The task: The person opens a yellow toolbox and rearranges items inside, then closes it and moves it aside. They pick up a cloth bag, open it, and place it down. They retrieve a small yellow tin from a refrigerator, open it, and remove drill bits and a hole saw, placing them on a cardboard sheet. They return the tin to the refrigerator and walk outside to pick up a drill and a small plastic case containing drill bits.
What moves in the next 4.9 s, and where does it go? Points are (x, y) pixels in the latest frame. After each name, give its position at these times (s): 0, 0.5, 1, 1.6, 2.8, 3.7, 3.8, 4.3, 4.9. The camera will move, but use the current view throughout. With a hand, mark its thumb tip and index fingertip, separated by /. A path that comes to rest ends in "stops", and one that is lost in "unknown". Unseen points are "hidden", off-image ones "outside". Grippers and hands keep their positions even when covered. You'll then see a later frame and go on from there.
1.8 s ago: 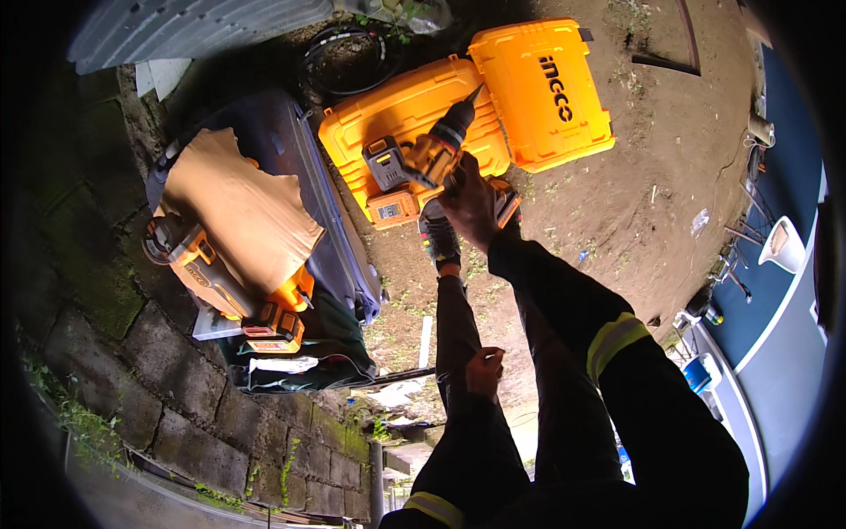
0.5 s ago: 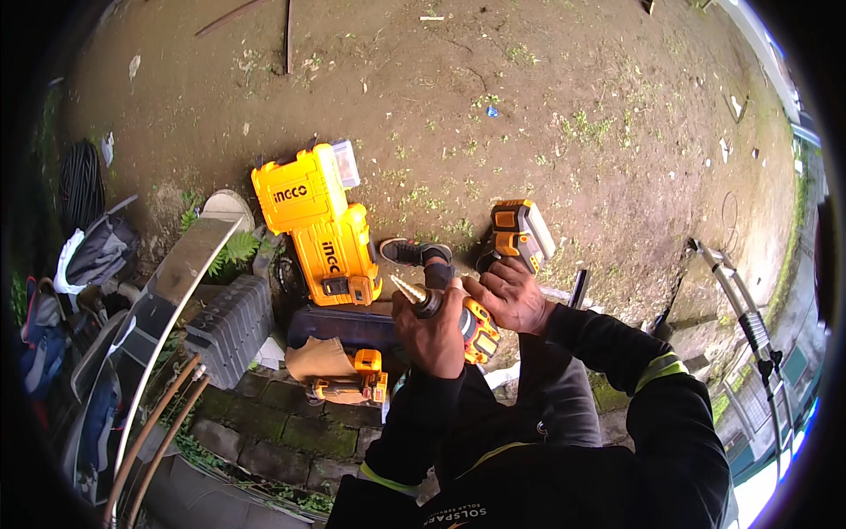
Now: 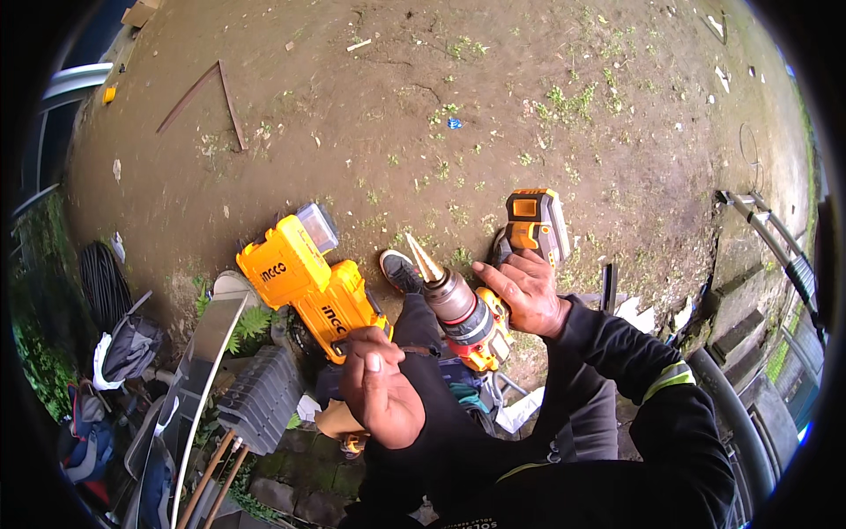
orange and black cordless drill: (484, 317) (456, 249) (456, 216) (453, 138) (430, 137) (406, 109) (390, 127) (284, 251) (283, 253)
gold step drill bit: (423, 258) (402, 205) (338, 169) hidden hidden hidden hidden hidden hidden
left hand: (372, 353)/(391, 341) (392, 206)/(402, 187) (341, 174)/(341, 168) (346, 190)/(333, 206) (414, 481)/(414, 476) (419, 446)/(425, 456) (415, 447)/(420, 457) (416, 450)/(420, 460) (426, 454)/(429, 462)
right hand: (485, 297)/(472, 264) (457, 246)/(441, 215) (452, 215)/(440, 195) (448, 157)/(447, 146) (438, 146)/(420, 133) (395, 104)/(386, 110) (371, 130)/(365, 127) (281, 255)/(272, 251) (291, 254)/(268, 253)

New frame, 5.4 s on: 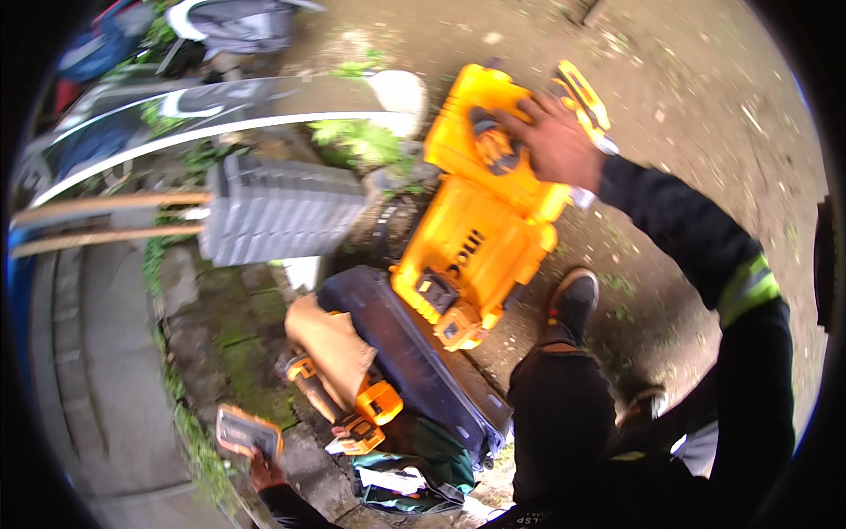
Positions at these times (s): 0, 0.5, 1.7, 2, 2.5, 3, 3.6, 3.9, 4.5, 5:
orange and black cordless drill: (509, 132) (565, 129) stops
gold step drill bit: hidden hidden (799, 335) (785, 317) (773, 264) (783, 278) (795, 285) (799, 287) (792, 279) (801, 344)
small yellow bit case with clear lid: (249, 434) (748, 246) (767, 377) (786, 337) (771, 301) (770, 309) (771, 312) (771, 306) (770, 294) (746, 342)
left hand: (253, 442)/(259, 440) (749, 294)/(743, 264) (807, 363)/(803, 353) (796, 348)/(795, 327) (783, 297)/(782, 287) (792, 313)/(786, 295) (800, 321)/(796, 304) (798, 323)/(796, 303) (800, 296)/(790, 289) unknown
right hand: (531, 148)/(502, 111) (770, 358)/(794, 255) unknown

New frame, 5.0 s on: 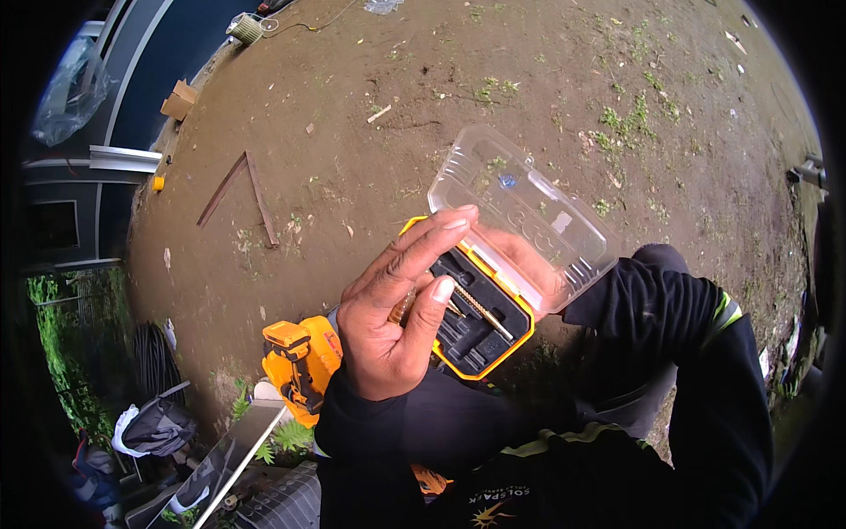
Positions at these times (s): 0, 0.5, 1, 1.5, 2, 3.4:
gold step drill bit: (403, 304) (417, 273) (417, 260) (457, 264) (462, 246) (494, 188)
small yellow bit case with clear lid: (469, 307) (467, 295) (467, 305) (478, 312) (473, 295) (466, 229)
left hand: (439, 280)/(430, 211) (408, 292)/(413, 240) (422, 287)/(440, 267) (427, 273)/(429, 229) (385, 222)/(412, 225) (439, 242)/(431, 224)
right hand: (499, 244)/(445, 236) (479, 205)/(430, 234) (471, 215)/(424, 241) (475, 217)/(427, 246) (503, 185)/(434, 228) (496, 227)/(456, 200)

